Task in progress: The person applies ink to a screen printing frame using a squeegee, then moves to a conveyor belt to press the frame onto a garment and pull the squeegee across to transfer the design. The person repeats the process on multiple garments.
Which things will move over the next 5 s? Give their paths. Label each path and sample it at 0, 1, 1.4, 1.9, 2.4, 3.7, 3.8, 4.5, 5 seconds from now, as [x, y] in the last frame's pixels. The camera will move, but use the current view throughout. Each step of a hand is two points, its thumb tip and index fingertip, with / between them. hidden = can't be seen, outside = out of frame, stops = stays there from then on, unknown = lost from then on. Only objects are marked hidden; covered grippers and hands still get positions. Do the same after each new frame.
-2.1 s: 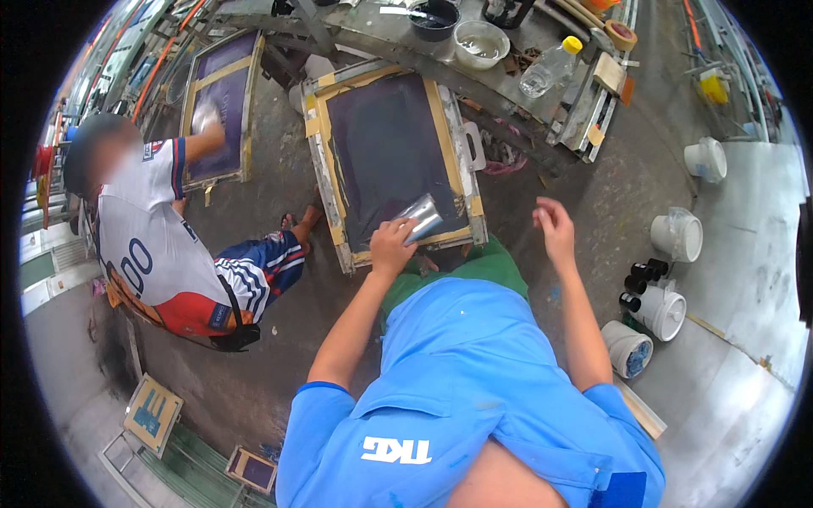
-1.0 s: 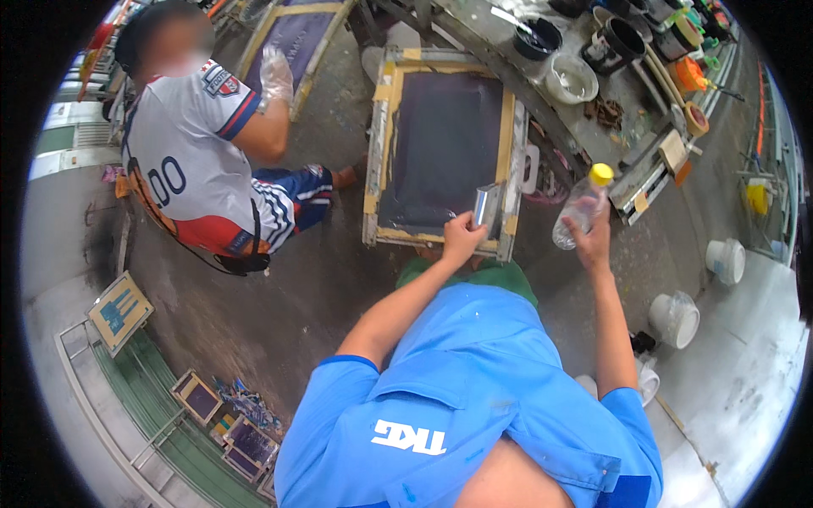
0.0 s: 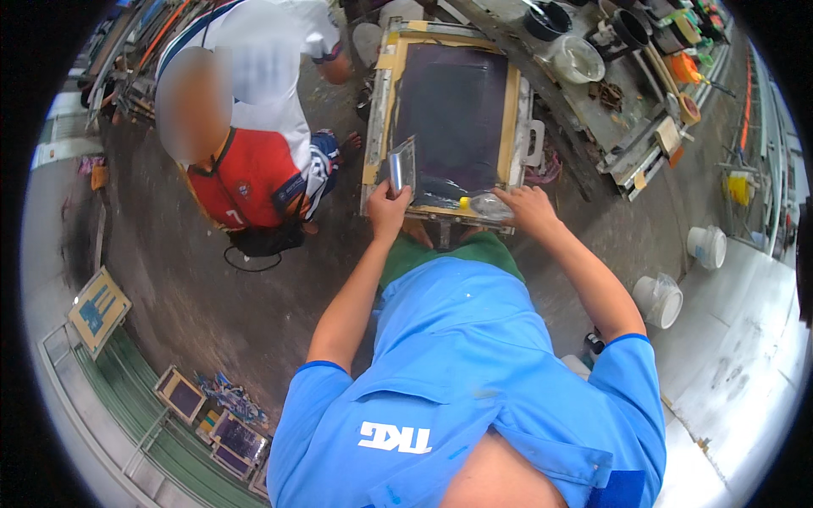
metal-handled squeegee: [401, 169] [413, 165] [409, 166] [446, 175] [379, 169] [482, 178] [467, 174] [477, 165] [392, 156]
clear bottle with yellow cap: [490, 206] [532, 219] [558, 234] [553, 232] [503, 209] [578, 212] [579, 216] [559, 216] [555, 223]
left hand: [408, 188]/[402, 188] [417, 184]/[409, 175] [415, 185]/[407, 180] [445, 194]/[436, 192] [388, 185]/[380, 181] [483, 189]/[476, 190] [469, 186]/[463, 186] [479, 177]/[474, 176] [396, 170]/[388, 166]
right hand: [506, 223]/[496, 189] [521, 230]/[544, 199] [543, 243]/[571, 215] [538, 248]/[559, 211] [516, 227]/[511, 195] [561, 220]/[582, 204] [564, 222]/[583, 207] [544, 226]/[564, 202] [540, 233]/[559, 209]

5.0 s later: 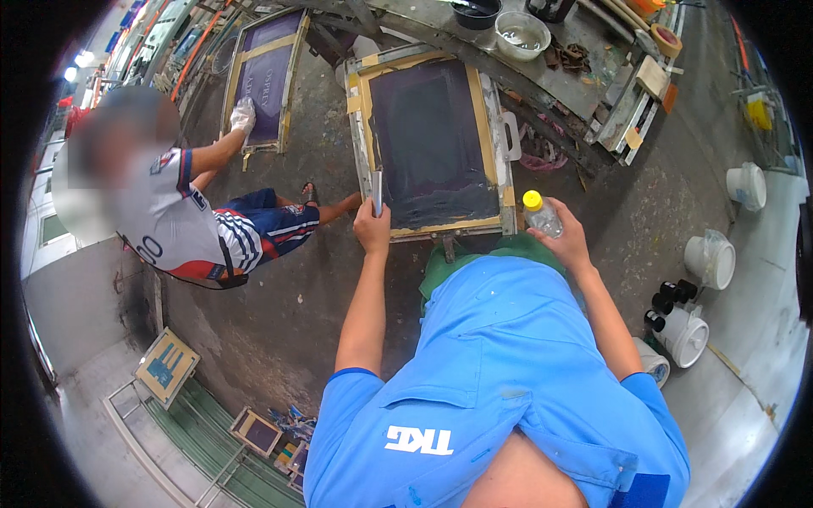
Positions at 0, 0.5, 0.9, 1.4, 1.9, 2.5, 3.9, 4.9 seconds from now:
metal-handled squeegee: [377, 192] [408, 201] [465, 204] [391, 200] [458, 190] [379, 193] [415, 188] [450, 182]
clear bottle with yellow cap: [542, 217] [546, 213] [541, 213] [559, 210] [523, 205] [494, 205] [556, 203] [543, 208]
left hand: [384, 204]/[376, 202] [400, 219]/[398, 203] [455, 225]/[463, 207] [400, 216]/[396, 219] [462, 204]/[458, 200] [386, 207]/[378, 209] [425, 201]/[414, 199] [454, 195]/[443, 195]
right hand: [533, 231]/[548, 199] [535, 227]/[551, 195] [531, 228]/[546, 196] [547, 224]/[564, 194] [522, 225]/[528, 186] [496, 215]/[491, 198] [546, 215]/[565, 183] [534, 221]/[547, 186]

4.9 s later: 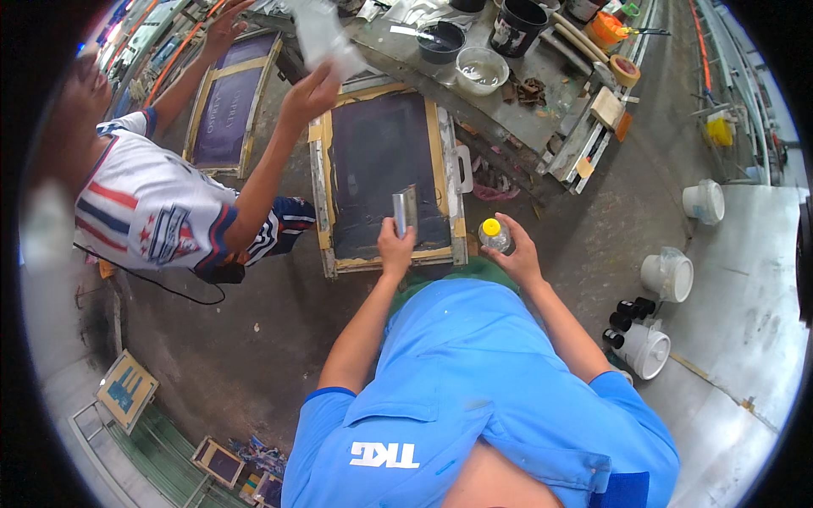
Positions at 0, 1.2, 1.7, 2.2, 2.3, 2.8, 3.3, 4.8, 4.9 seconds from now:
metal-handled squeegee: [405, 213] [373, 223] [328, 214] [408, 211] [420, 208] [392, 229] [367, 230] [351, 215] [359, 215]
clear bottle with yellow cap: [495, 236] [467, 223] [422, 242] [489, 215] [509, 198] [539, 181] [529, 197] [446, 233] [455, 228]
left hand: [409, 226]/[399, 226] [380, 234]/[368, 235] [337, 224]/[326, 227] [413, 222]/[400, 224] [425, 220]/[414, 222] [382, 243]/[381, 228] [353, 247]/[356, 232] [359, 228]/[352, 229] [369, 226]/[362, 227]
right hand: [486, 250]/[500, 215] [470, 239]/[469, 204] [426, 257]/[429, 232] [488, 231]/[491, 192] [503, 211]/[518, 174] [529, 190]/[548, 167] [522, 207]/[540, 185] [457, 244]/[444, 215] [465, 242]/[453, 210]

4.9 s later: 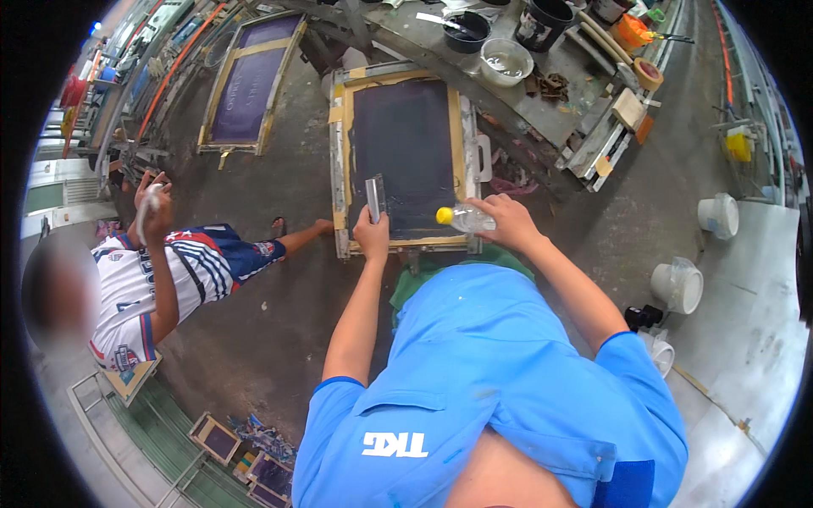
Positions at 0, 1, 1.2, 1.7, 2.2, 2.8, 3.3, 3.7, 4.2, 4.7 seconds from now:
metal-handled squeegee: [375, 199] [436, 221] [409, 230] [404, 268] [358, 214] [389, 203] [348, 207] [346, 214] [346, 286] [386, 375]
clear bottle with yellow cap: [471, 218] [582, 99] stops
screen printing frame with dark ink: [403, 157] [403, 157] [403, 157] [403, 157] [403, 157] [403, 157] [408, 159] [412, 170] [388, 218] [380, 306]
left hand: [384, 211]/[376, 212] [421, 237]/[434, 221] [397, 241]/[412, 226] [392, 277]/[403, 262] [368, 228]/[363, 231] [396, 215]/[387, 219] [342, 197]/[341, 201] [344, 207]/[349, 210] [339, 288]/[346, 288] [376, 379]/[382, 375]
right hand: [480, 233]/[470, 200] [566, 99]/[597, 92] [563, 104]/[594, 97] [512, 225]/[526, 210] [497, 250]/[513, 237] [500, 222]/[514, 209] [458, 151]/[490, 129] [480, 155]/[498, 145] [456, 188]/[460, 177] [400, 250]/[394, 244]

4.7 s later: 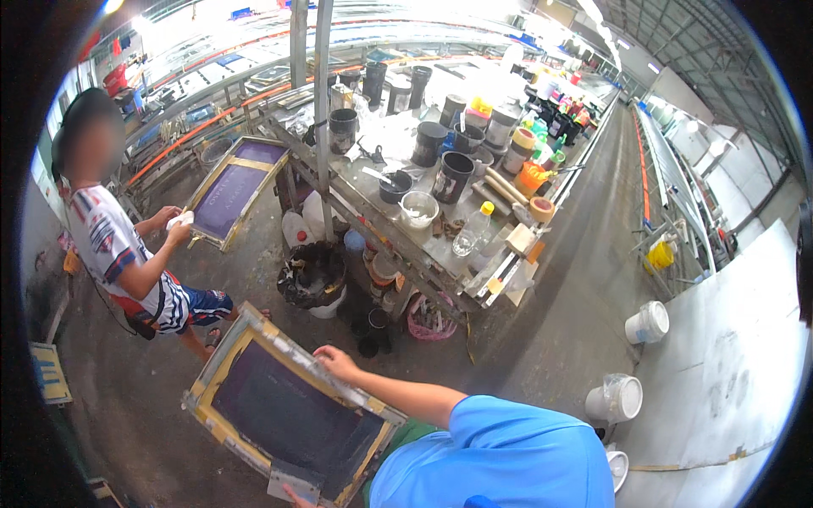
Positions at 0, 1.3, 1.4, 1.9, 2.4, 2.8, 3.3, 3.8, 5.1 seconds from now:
metal-handled squeegee: [295, 484] outside outside [158, 472] [120, 424] [109, 386] [101, 321] [116, 258] [194, 126]
screen printing frame with dark ink: [295, 413] [204, 477] [196, 476] [150, 416] [126, 376] [123, 342] [126, 290] [150, 241] [228, 134]
left hand: [282, 482]/[291, 487] outside outside [150, 475]/[162, 479] [113, 425]/[124, 430] [101, 382]/[113, 390] [95, 315]/[103, 328] [111, 255]/[116, 268] [193, 120]/[196, 126]
right hand: [319, 358]/[314, 354] [178, 435]/[171, 424] [171, 431]/[164, 421] [145, 362]/[156, 363] [126, 329]/[135, 330] [128, 306]/[138, 304] [144, 258]/[151, 264] [173, 223]/[175, 232] [251, 135]/[249, 137]

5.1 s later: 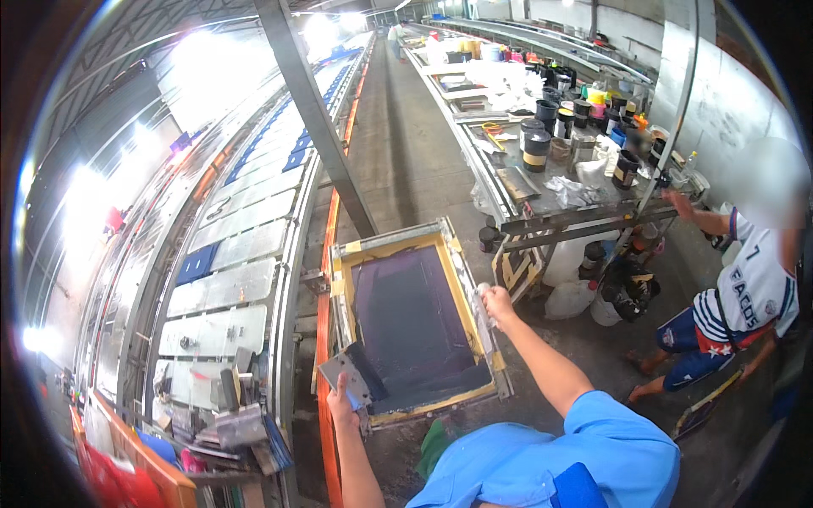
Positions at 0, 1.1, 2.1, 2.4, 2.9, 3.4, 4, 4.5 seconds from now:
metal-handled squeegee: [353, 377] [367, 149] [356, 95] [353, 89] [360, 79] [360, 72] [367, 62] [363, 62]
screen printing frame with dark ink: [414, 325] [412, 127] [377, 86] [370, 81] [378, 71] [373, 67] [381, 57] [375, 57]
left hand: [342, 375]/[347, 374] [358, 144]/[363, 151] [352, 92]/[354, 98] [349, 87]/[352, 92] [356, 78]/[359, 82] [357, 69]/[359, 74] [365, 60]/[367, 63] [361, 60]/[361, 63]
right hand: [483, 287]/[482, 292] [448, 101]/[449, 104] [406, 73]/[406, 75] [396, 68]/[397, 70] [402, 60]/[403, 62] [394, 58]/[395, 59] [402, 52]/[403, 53] [390, 52]/[390, 53]

